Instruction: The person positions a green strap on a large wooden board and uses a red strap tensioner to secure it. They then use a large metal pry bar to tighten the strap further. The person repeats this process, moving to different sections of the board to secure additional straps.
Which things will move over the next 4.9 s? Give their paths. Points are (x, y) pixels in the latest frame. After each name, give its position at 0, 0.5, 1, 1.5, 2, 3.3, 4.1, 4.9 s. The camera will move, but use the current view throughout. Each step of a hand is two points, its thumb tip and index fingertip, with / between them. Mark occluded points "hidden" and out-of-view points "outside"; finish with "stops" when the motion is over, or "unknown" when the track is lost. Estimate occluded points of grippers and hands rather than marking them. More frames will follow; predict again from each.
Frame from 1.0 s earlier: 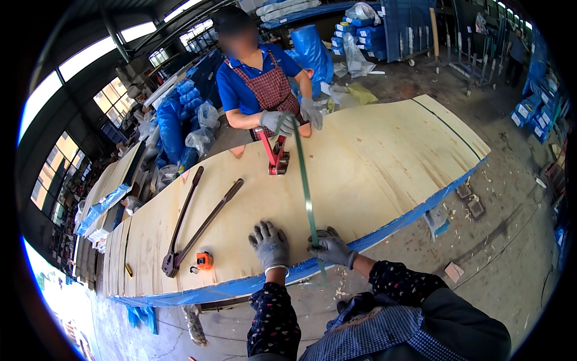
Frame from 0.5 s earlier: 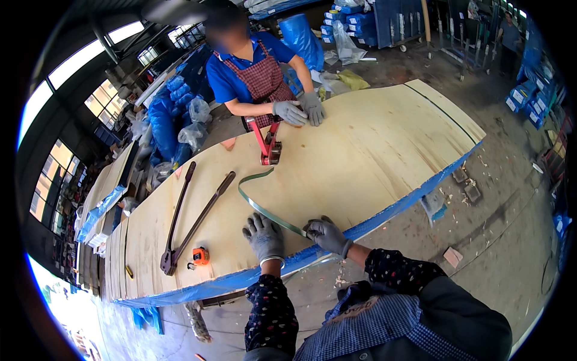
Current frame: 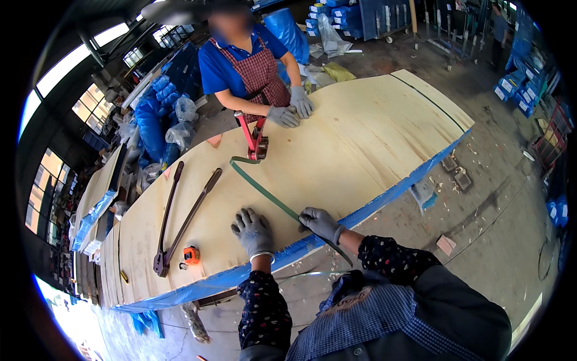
green plastic strap: (279, 204) (286, 201) (325, 183) (317, 164) (311, 156) (330, 152) (386, 268) (348, 289)
left hand: (260, 217)/(247, 209) (289, 216)/(271, 204) (290, 216)/(271, 204) (291, 217)/(273, 205) (292, 216)/(274, 205) (367, 239)/(356, 221) (282, 310)/(275, 314) (323, 279)/(323, 284)
right hand: (300, 218)/(299, 221) (302, 209)/(300, 212) (319, 165)/(317, 169) (312, 140)/(309, 143) (303, 126)/(301, 129) (318, 113)/(310, 112) (406, 296)/(408, 297) (350, 228)/(349, 229)

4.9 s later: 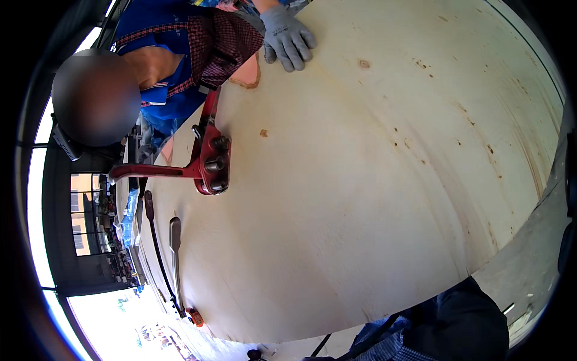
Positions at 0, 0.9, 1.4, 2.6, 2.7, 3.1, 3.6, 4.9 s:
green plastic strap: (379, 332) (341, 348) (369, 328) outside outside outside outside (218, 293)
left hand: outside (344, 352)/(344, 350) outside outside outside outside outside (191, 294)/(170, 291)
right hand: (396, 204)/(395, 207) (388, 199)/(386, 201) (403, 284)/(402, 288) outside outside outside (285, 345)/(300, 338) (328, 181)/(330, 188)

